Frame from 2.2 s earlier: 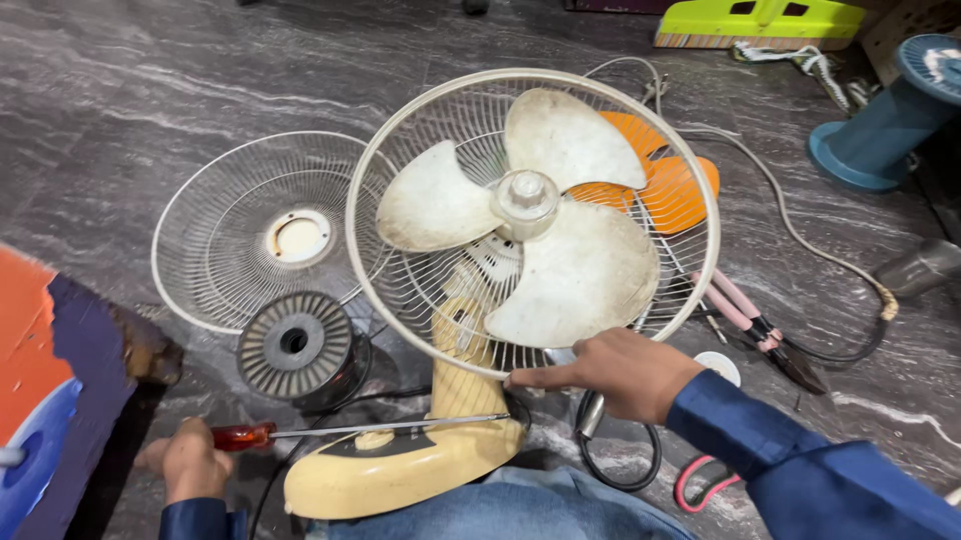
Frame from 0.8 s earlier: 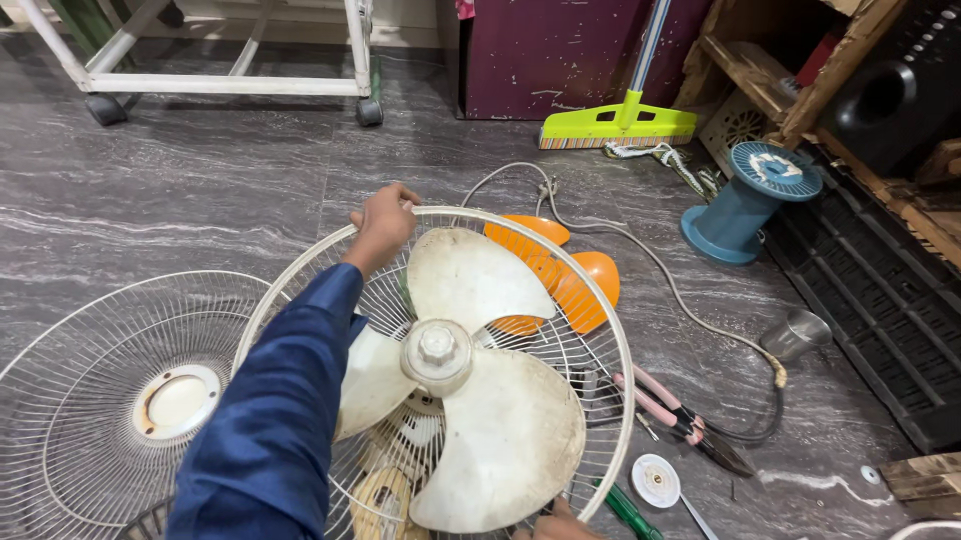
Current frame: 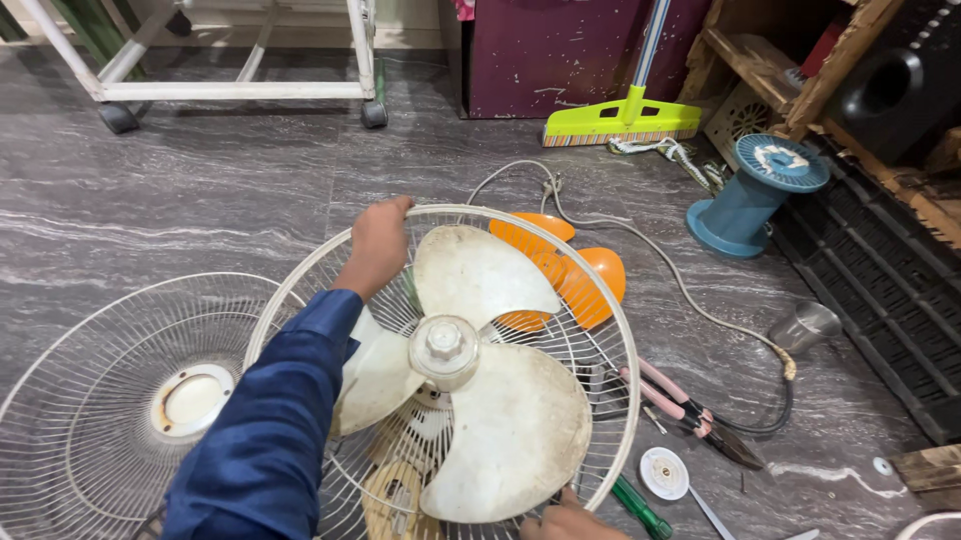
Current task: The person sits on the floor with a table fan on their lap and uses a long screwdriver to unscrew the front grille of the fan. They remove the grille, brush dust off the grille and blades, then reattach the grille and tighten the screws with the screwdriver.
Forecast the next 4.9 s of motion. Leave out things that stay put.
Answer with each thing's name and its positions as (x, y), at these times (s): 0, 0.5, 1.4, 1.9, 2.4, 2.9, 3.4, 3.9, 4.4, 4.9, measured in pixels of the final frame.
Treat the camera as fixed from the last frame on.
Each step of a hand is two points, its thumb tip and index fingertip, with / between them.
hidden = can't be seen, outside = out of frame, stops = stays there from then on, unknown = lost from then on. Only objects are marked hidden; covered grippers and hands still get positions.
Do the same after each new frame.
left hand: (400, 217)/(422, 187) (249, 248)/(235, 211) outside outside outside outside outside outside outside outside
right hand: (533, 530)/(537, 528) outside outside outside outside outside outside outside outside outside

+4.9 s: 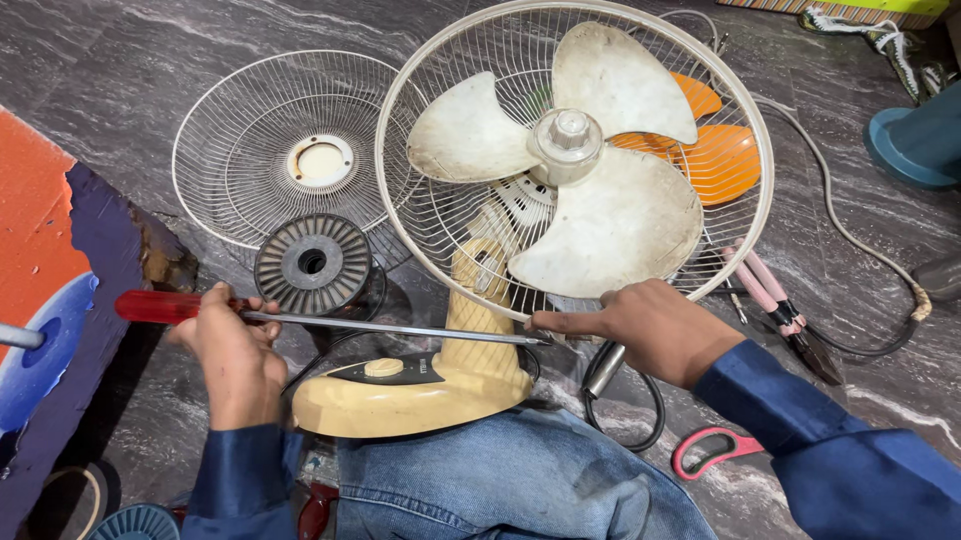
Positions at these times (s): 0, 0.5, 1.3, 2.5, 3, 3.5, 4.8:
long red-handled screwdriver: (327, 322) (317, 319) (305, 298) (300, 308) (299, 301) (310, 304) (296, 299)
left hand: (224, 289)/(210, 304) (216, 289)/(196, 306) (194, 265)/(197, 272) (150, 273)/(135, 272) (141, 270)/(81, 254) (74, 268)/(77, 239) (30, 263)/(40, 225)
right hand: (619, 331)/(530, 316) (623, 331)/(524, 314) (622, 334)/(530, 314) (631, 336)/(528, 315) (633, 336)/(531, 317) (636, 340)/(532, 318) (635, 345)/(536, 320)

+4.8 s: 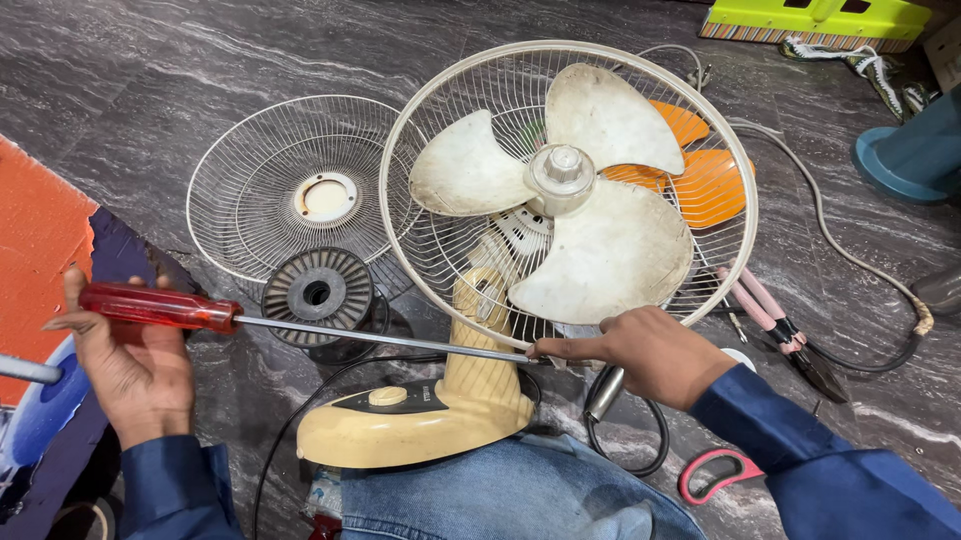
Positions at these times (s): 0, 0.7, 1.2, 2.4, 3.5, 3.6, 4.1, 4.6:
left hand: (61, 303)/(69, 267) (82, 297)/(72, 268) (95, 310)/(84, 290) (144, 287)/(113, 295) (95, 276)/(125, 281) (86, 282)/(109, 287) (38, 277)/(87, 274) (40, 283)/(93, 289)

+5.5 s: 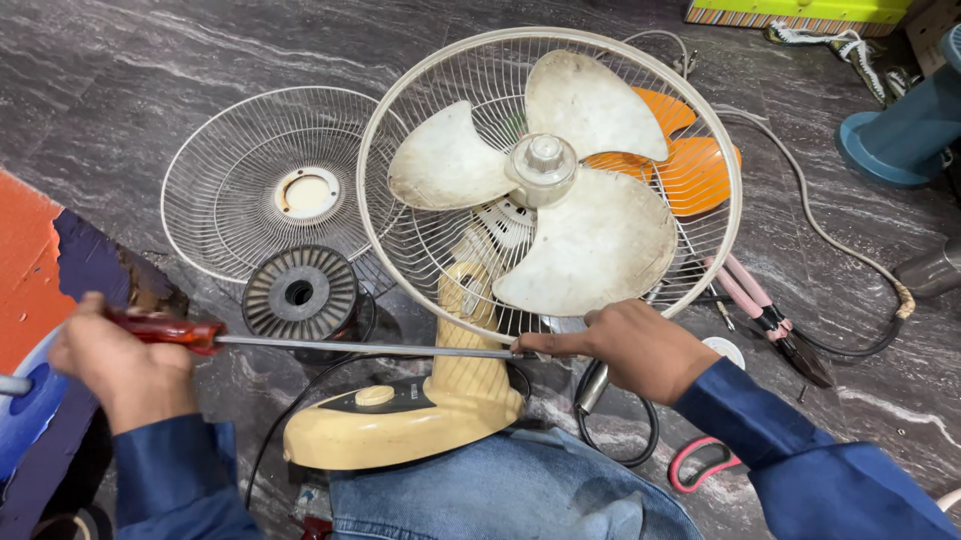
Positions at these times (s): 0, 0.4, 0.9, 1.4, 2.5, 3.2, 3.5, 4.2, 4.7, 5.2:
long red-handled screwdriver: (303, 343) (291, 336) (290, 337) (293, 339) (259, 374) (322, 397) (337, 391) (286, 381) stops
white wire front fan grille: (296, 191) (296, 191) (296, 191) (296, 191) (296, 191) (296, 191) (296, 191) (279, 173) (270, 161) (239, 92)
left hand: (74, 281)/(88, 295) (33, 264)/(59, 281) (33, 277)/(61, 292) (36, 291)/(65, 315) outside/(31, 374) (141, 363)/(141, 384) (230, 343)/(156, 369) (369, 211)/(365, 193) (330, 187)/(325, 140) (169, 3)/outside
right hand: (616, 351)/(515, 336) (616, 347)/(519, 338) (617, 348)/(517, 338) (616, 349)/(515, 336) (625, 353)/(542, 306) (567, 354)/(578, 322) (559, 341)/(574, 320) (534, 327)/(551, 307) (540, 327)/(559, 304) (548, 336)/(564, 311)

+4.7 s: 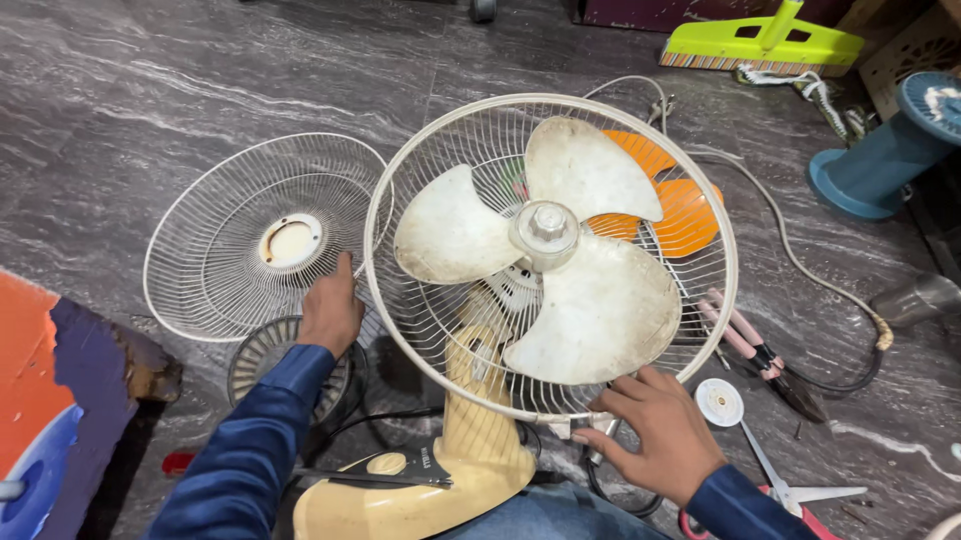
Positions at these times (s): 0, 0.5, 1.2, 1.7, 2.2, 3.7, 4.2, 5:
white wire front fan grille: (281, 240) (255, 183) (213, 88) (716, 41) outside (840, 418) (827, 441) (810, 461)
left hand: (356, 285)/(350, 239) (214, 145)/(190, 109) (45, 55)/outside outside outside outside unknown
right hand: (584, 437)/(598, 409) (592, 445)/(603, 415) (606, 449)/(614, 414) (772, 417)/(707, 397) outside (816, 523)/(769, 509) outside outside

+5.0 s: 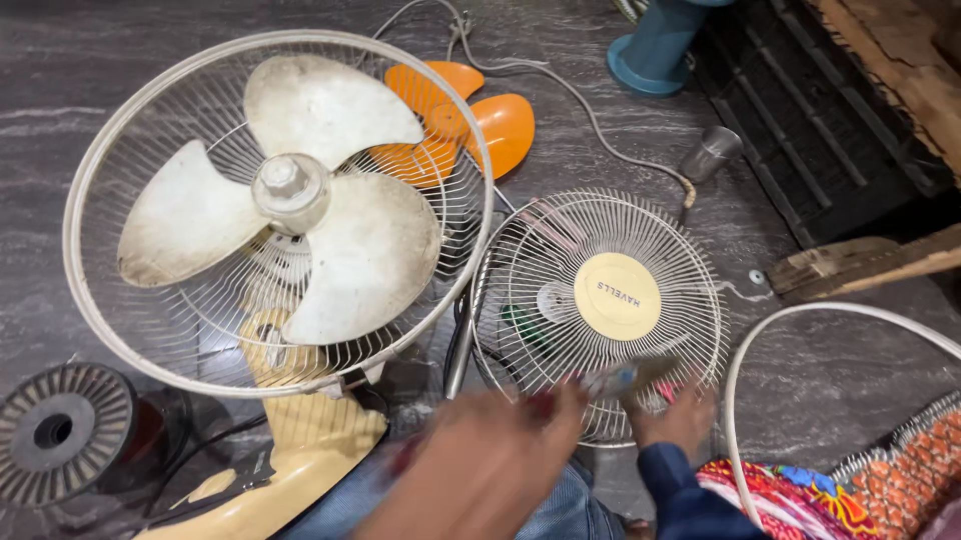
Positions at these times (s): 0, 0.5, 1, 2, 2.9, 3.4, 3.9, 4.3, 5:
white wire front fan grille: (605, 312) (622, 300) (619, 296) (609, 301) stops
red-handled paintbrush: (556, 399) (663, 352) (663, 347) (580, 383) (559, 408) (550, 428) (550, 424) (531, 333) (558, 447)
left hand: (486, 469)/(504, 390) (652, 345)/(670, 327) (644, 329)/(649, 324) (534, 399)/(558, 365) (511, 430)/(533, 377) (528, 437)/(545, 398) (533, 435)/(550, 391) (523, 378)/(535, 333) (531, 454)/(549, 412)
right hand: (610, 396)/(682, 366) (588, 373)/(694, 347) (592, 379)/(705, 370) (590, 384)/(692, 357) (585, 391)/(689, 355) (598, 407)/(690, 352) (607, 403)/(691, 351) (600, 411)/(690, 354) (604, 423)/(690, 354)

